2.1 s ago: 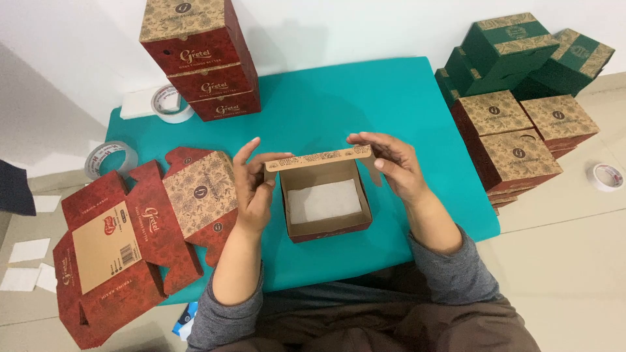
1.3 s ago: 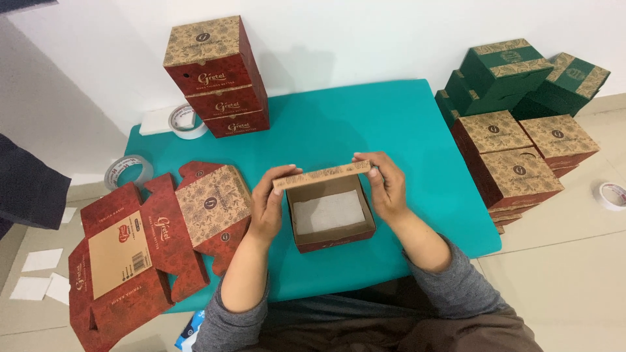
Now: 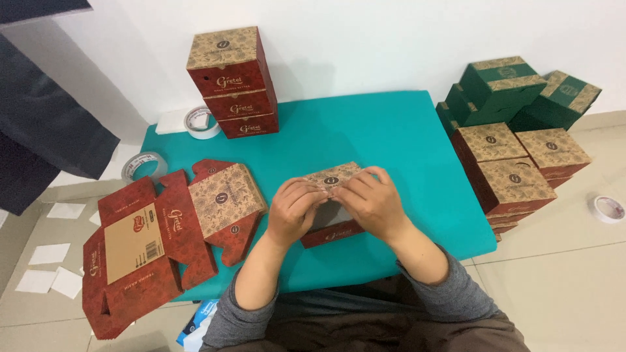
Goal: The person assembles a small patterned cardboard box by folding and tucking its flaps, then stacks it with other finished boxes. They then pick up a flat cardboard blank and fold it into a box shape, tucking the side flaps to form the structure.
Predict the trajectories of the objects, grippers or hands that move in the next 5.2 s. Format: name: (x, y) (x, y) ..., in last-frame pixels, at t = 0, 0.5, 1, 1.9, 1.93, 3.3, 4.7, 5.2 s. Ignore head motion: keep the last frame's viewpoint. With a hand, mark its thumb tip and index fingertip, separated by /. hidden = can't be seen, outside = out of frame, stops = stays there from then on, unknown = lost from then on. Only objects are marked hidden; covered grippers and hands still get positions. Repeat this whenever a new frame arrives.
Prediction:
red cardboard box with floral tan lid: (331, 205) (331, 211) (331, 208) (321, 195) (321, 194) (320, 195) (347, 205) (355, 201)
left hand: (326, 197)/(328, 197) (299, 214)/(303, 206) (310, 236)/(285, 203) (336, 237)/(315, 210) (339, 235)/(318, 210) (353, 223)/(343, 218) (301, 229)/(310, 202) (316, 236)/(330, 208)
right hand: (331, 194)/(338, 192) (363, 201)/(365, 196) (367, 222)/(370, 184) (361, 210)/(359, 173) (360, 211)/(359, 173) (360, 218)/(350, 200) (381, 249)/(377, 245) (362, 254)/(364, 239)

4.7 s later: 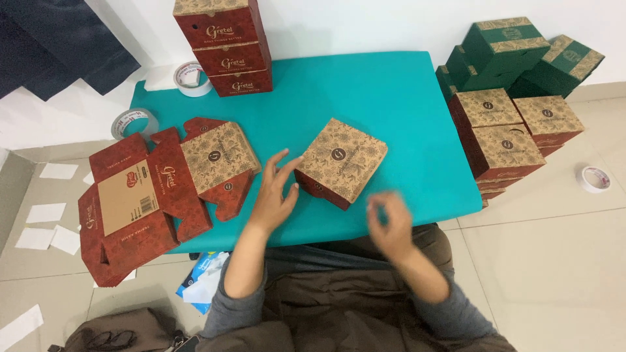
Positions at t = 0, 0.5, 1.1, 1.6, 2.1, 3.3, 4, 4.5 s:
red cardboard box with floral tan lid: (339, 163) (347, 160) (352, 161) (353, 160) (354, 162) (330, 159) stops
left hand: (294, 187)/(303, 159) (308, 194)/(323, 167) (319, 195)/(329, 167) (320, 194)/(330, 166) (314, 187)/(325, 165) (310, 186)/(316, 169) (314, 193)/(317, 174) (325, 193)/(312, 158)
right hand: (370, 206)/(366, 202) (351, 212)/(354, 197) (356, 195)/(365, 184) (357, 196)/(364, 191) (361, 208)/(366, 194) (368, 167)/(363, 154) (365, 176)/(363, 162) (339, 180)/(341, 150)

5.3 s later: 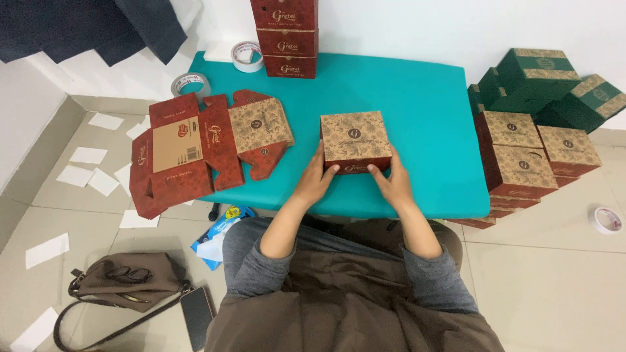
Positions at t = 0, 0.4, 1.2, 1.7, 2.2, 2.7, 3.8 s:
red cardboard box with floral tan lid: (355, 143) (329, 59) outside outside outside outside (470, 100)
stack of three red cardboard boxes: (287, 31) (287, 31) (287, 31) (287, 31) (287, 36) (300, 47) (430, 172)
left hand: (338, 165)/(323, 143) (311, 87)/(293, 62) outside outside (251, 15)/(262, 26) (274, 27)/(280, 42) (398, 148)/(391, 151)
right hand: (367, 164)/(389, 143) (347, 89)/(369, 57) outside outside (316, 6)/(313, 8) (313, 60)/(328, 53) (447, 184)/(462, 172)

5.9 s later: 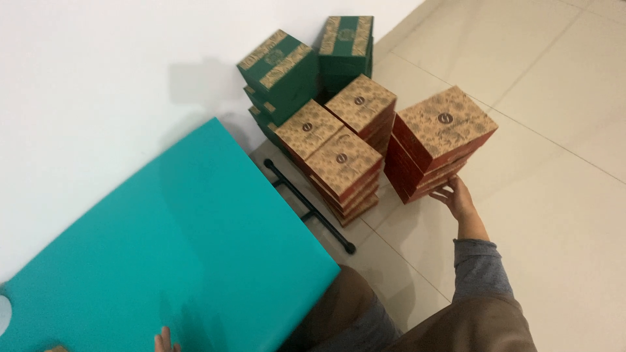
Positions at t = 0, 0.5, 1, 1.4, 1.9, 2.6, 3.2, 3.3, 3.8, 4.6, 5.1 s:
red cardboard box with floral tan lid: (444, 127) (400, 133) (401, 134) (396, 138) stops
stack of three red cardboard boxes: (421, 174) (401, 175) (393, 177) stops
flat red and tan cardboard blank: outside outside outside outside outside outside outside outside outside outside (160, 298)
right hand: (449, 170)/(440, 168) (418, 168)/(416, 166) (417, 167)/(415, 163) (428, 156)/(426, 150) outside outside outside outside outside outside outside

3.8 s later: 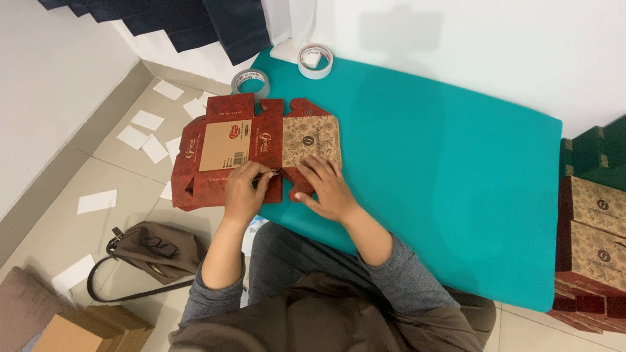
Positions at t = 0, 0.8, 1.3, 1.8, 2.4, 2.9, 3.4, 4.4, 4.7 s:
flat red and tan cardboard blank: (257, 149) (275, 167) (445, 184) (403, 163) (404, 163) (412, 169) (414, 162) stops
left hand: (271, 173)/(269, 173) (266, 211)/(238, 182) (379, 190)/(383, 170) (375, 178)/(360, 142) (357, 223)/(362, 205) (398, 252)/(410, 233) (400, 254)/(414, 231) (366, 241)/(376, 219) (346, 227)/(343, 195)
right hand: (294, 196)/(297, 165) (381, 159)/(369, 150) outside (463, 198)/(476, 172) (456, 243)/(469, 236) (445, 254)/(462, 234) (412, 262)/(425, 231) (428, 246)/(454, 223) (443, 238)/(477, 218)

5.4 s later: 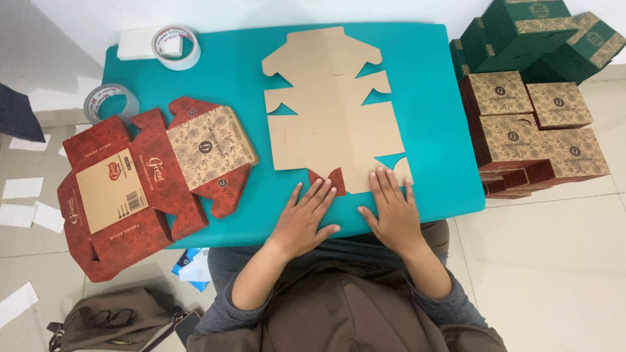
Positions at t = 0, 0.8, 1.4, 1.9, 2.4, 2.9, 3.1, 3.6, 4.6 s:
flat red and tan cardboard blank: (333, 115) (331, 115) (331, 118) (354, 134) (342, 139) (339, 129) (339, 130) (339, 127) (339, 136)
left hand: (340, 227)/(335, 188) (311, 188)/(296, 158) (320, 207)/(315, 179) (318, 237)/(321, 194) (322, 228)/(319, 209) (317, 173)/(310, 157) (331, 198)/(330, 173) (326, 215)/(316, 182) (342, 223)/(335, 198)
right hand: (358, 207)/(369, 174) (360, 199)/(369, 163) (366, 197)/(370, 162) (379, 231)/(370, 198) (391, 218)/(378, 207) (379, 171)/(388, 151) (366, 184)/(366, 160) (359, 211)/(375, 176) (375, 225)/(376, 213)

